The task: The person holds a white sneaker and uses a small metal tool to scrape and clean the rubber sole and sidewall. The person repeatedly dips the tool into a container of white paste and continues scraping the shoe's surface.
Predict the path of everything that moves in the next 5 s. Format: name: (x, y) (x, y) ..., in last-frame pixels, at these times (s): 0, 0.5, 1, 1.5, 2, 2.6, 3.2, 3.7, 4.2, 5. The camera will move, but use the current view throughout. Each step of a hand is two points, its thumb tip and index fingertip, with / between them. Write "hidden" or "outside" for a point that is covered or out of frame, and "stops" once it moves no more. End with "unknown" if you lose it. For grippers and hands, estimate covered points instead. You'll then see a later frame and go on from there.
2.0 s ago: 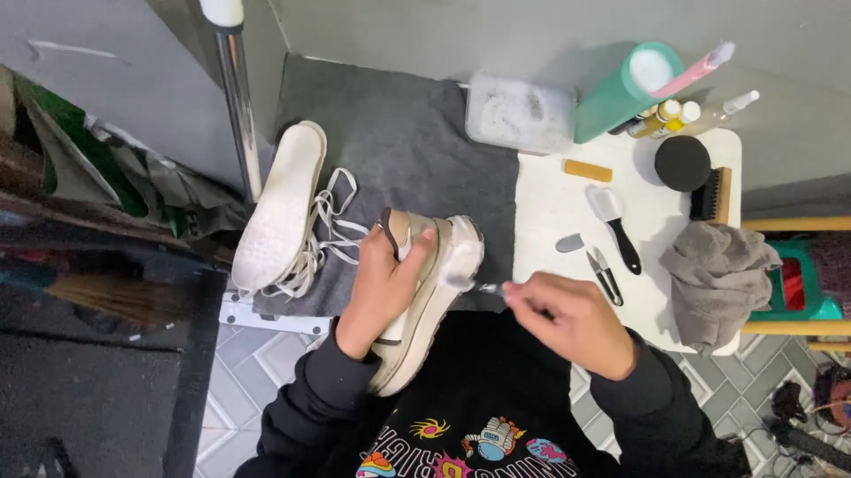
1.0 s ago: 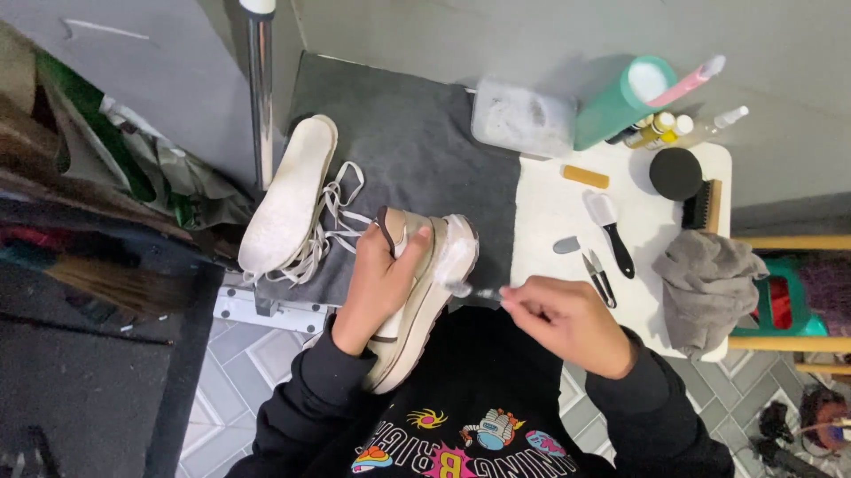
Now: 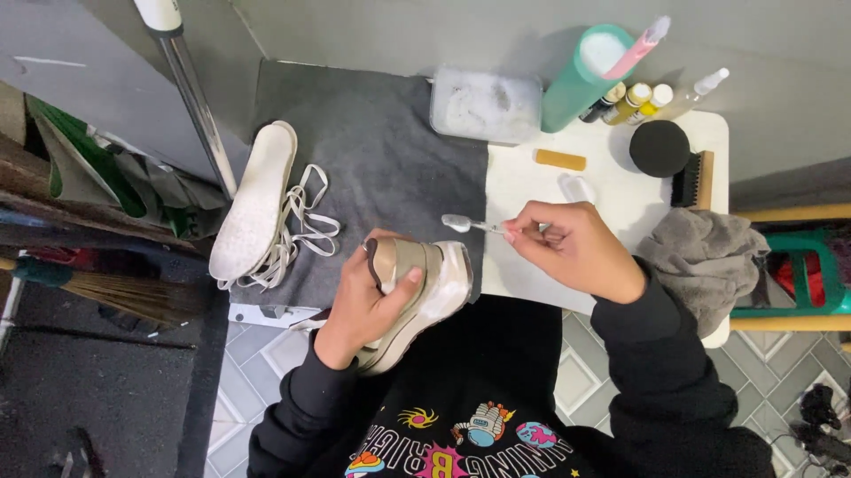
beige and white sneaker: (412, 295) (409, 296) (414, 298) (411, 295) (411, 319) (412, 368) (404, 367) (401, 334) (415, 347) (416, 342)
small silver toothbrush-like tool: (489, 227) (488, 264) (478, 299) (500, 275) (474, 320) (498, 334) (504, 331) (471, 337) (508, 275) (501, 282)
left hand: (419, 266)/(416, 261) (418, 263)/(417, 258) (416, 251)/(412, 261) (413, 248)/(407, 265) (411, 261)/(408, 272) (410, 298)/(390, 333) (404, 291)/(378, 331) (399, 268)/(384, 301) (425, 328)/(426, 312) (412, 335)/(411, 316)
right hand: (514, 235)/(511, 241) (508, 271)/(515, 282) (494, 314)/(500, 327) (519, 287)/(522, 299) (486, 328)/(493, 342) (517, 355)/(522, 364) (520, 354)/(520, 356) (490, 349)/(489, 346) (530, 285)/(529, 291) (523, 293)/(521, 299)

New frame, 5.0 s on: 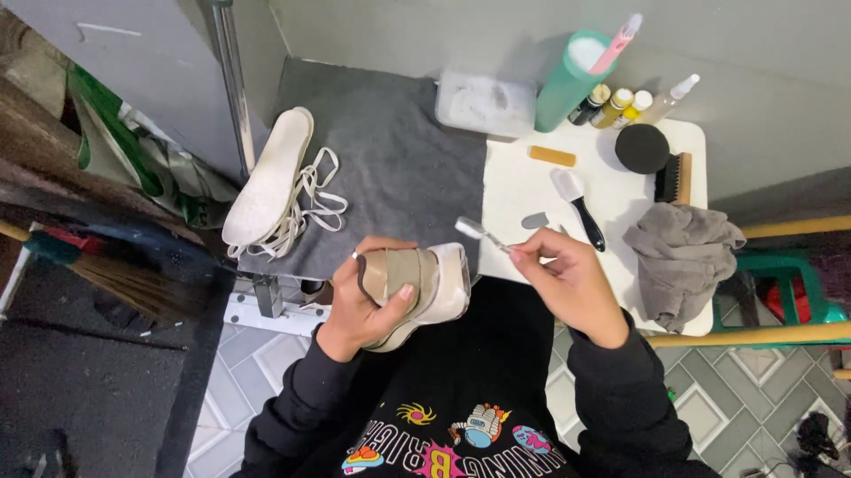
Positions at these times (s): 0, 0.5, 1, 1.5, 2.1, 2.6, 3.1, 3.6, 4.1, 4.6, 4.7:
beige and white sneaker: (415, 289) (421, 284) (422, 282) (423, 283) (415, 277) (415, 284) (413, 294) (408, 277) (408, 286) (404, 281) (401, 277)
small silver toothbrush-like tool: (495, 243) (494, 267) (489, 245) (491, 277) (474, 266) (490, 286) (490, 284) (487, 291) (464, 313) (482, 279) (470, 277)
left hand: (411, 281)/(410, 268) (421, 285)/(405, 286) (423, 288)/(410, 285) (426, 289)/(408, 286) (410, 286)/(406, 261) (412, 280)/(400, 261) (408, 262)/(407, 257) (404, 236)/(399, 242) (402, 240)/(396, 253) (393, 230)/(390, 245) (392, 227)/(391, 241)
right hand: (514, 254)/(513, 259) (517, 280)/(522, 287) (509, 250)/(510, 256) (518, 284)/(520, 289) (491, 287)/(483, 294) (506, 307)/(506, 315) (508, 296)/(509, 305) (504, 302)/(501, 300) (478, 319)/(480, 320) (496, 291)/(498, 293) (482, 289)/(485, 296)

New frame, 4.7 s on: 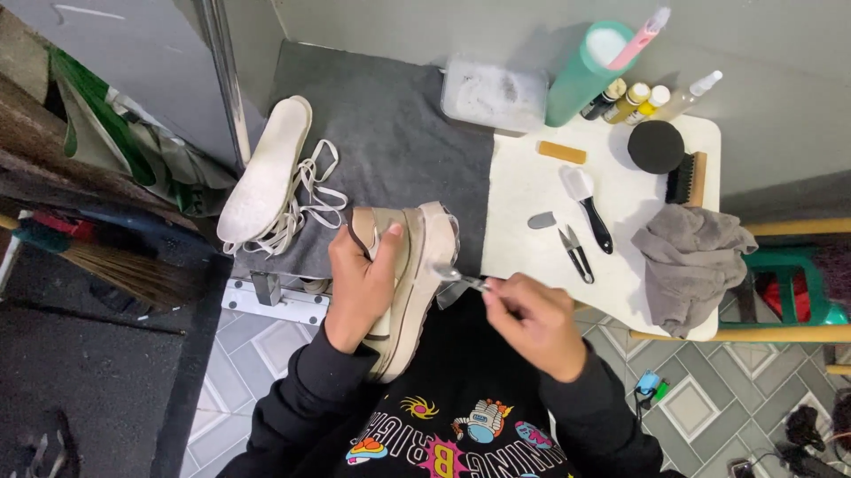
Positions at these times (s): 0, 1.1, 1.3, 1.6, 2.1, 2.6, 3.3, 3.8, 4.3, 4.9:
small silver toothbrush-like tool: (475, 283) (475, 251) (490, 256) (457, 232) (474, 282) (518, 142) (497, 137) (492, 146) (483, 171) (469, 249)
left hand: (394, 229)/(393, 244) (389, 245)/(391, 245) (382, 241)/(386, 242) (388, 243)/(390, 243) (408, 246)/(405, 244) (393, 244)/(397, 245) (395, 242)/(400, 246) (390, 236)/(392, 243) (385, 227)/(386, 239) (388, 223)/(380, 244)
right hand: (486, 296)/(489, 303) (500, 262)/(505, 270) (511, 265)/(511, 268) (474, 244)/(470, 252) (496, 285)/(496, 291) (525, 164)/(526, 154) (503, 161)/(504, 156) (496, 170)/(499, 164) (491, 192)/(491, 187) (486, 257)/(487, 266)

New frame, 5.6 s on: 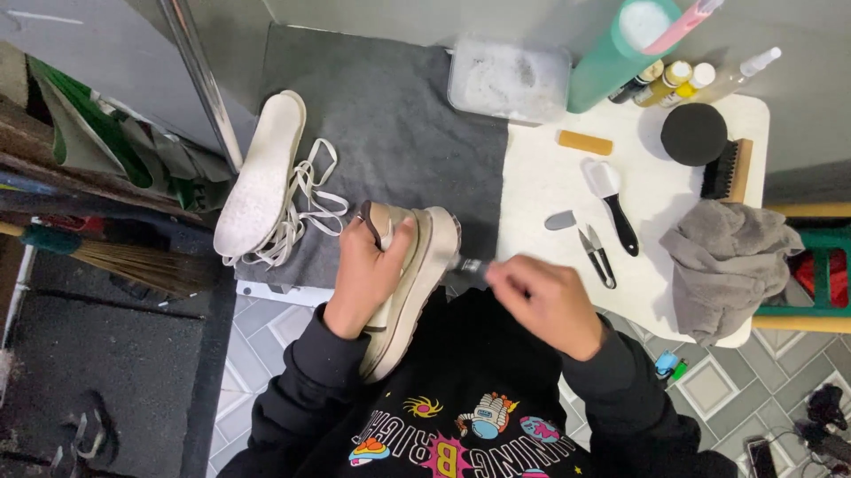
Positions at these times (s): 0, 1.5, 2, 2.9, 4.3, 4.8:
small silver toothbrush-like tool: (475, 268) (468, 286) (480, 268) (446, 312) (452, 314) (468, 284)
right hand: (489, 270)/(495, 285) (485, 285)/(493, 301) (492, 279)/(500, 291) (456, 319)/(468, 325) (463, 315)/(476, 319) (484, 291)/(494, 301)

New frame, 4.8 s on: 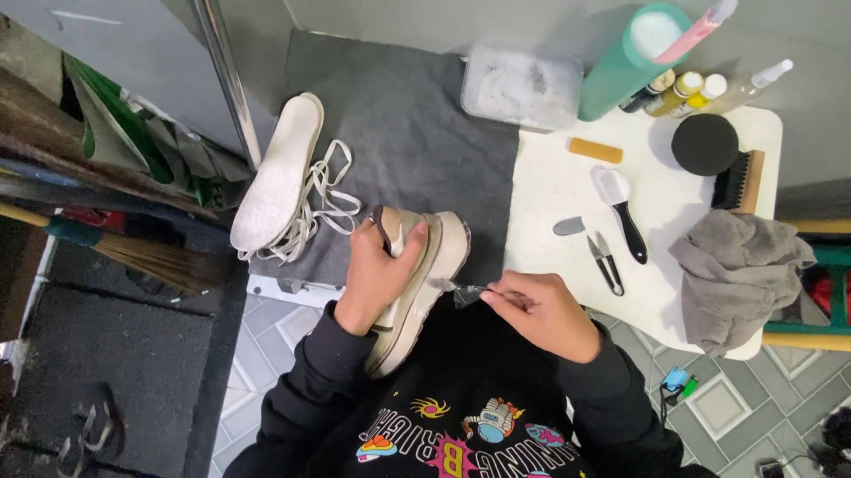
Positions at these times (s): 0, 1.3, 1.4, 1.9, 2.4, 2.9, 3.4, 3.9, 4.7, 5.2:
beige and white sneaker: (415, 281) (426, 269) (434, 272) (428, 281) (430, 279) (431, 278) (431, 274) (427, 264) (435, 272) (424, 270)
small silver toothbrush-like tool: (473, 288) (498, 272) (498, 260) (499, 270) (493, 270) (494, 267) (495, 267) (494, 267) (500, 259) (496, 266)
left hand: (421, 233)/(407, 248) (445, 255)/(419, 272) (450, 265)/(423, 285) (451, 284)/(422, 293) (459, 283)/(414, 290) (462, 278)/(419, 286) (459, 275)/(425, 282) (445, 258)/(414, 268) (457, 272)/(414, 273) (439, 261)/(407, 263)
right hand: (489, 295)/(499, 305) (515, 298)/(525, 323) (508, 278)/(517, 300) (512, 289)/(522, 312) (504, 290)/(530, 312) (498, 279)/(519, 297) (510, 288)/(520, 305) (514, 291)/(523, 309) (506, 283)/(527, 306) (508, 290)/(526, 312)

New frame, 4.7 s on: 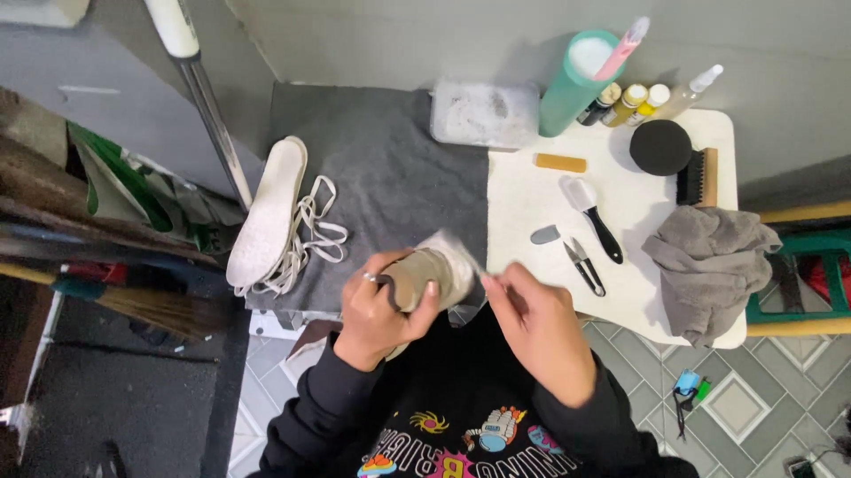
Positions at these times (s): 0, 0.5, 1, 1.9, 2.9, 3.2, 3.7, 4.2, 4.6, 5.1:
beige and white sneaker: (416, 284) (405, 283) (403, 282) (398, 287) (397, 284) (394, 283) (403, 296) (403, 286) stops
small silver toothbrush-like tool: (476, 267) (472, 273) (462, 268) (473, 261) (476, 261) (445, 317) (496, 243) (457, 295) (491, 238) (447, 322)
left hand: (435, 282)/(397, 287) (417, 273)/(389, 278) (403, 256)/(396, 259) (390, 231)/(383, 252) (391, 221)/(388, 250) (383, 214)/(377, 247) (396, 226)/(385, 256) (398, 225)/(391, 254) (403, 227)/(395, 258) (401, 225)/(395, 251)
right hand: (484, 288)/(505, 308) (485, 295)/(505, 314) (475, 289)/(486, 312) (488, 277)/(495, 279) (493, 271)/(506, 283) (465, 318)/(474, 322) (515, 253)/(522, 256) (473, 303)/(486, 315) (509, 249)/(516, 260) (460, 327)/(479, 332)

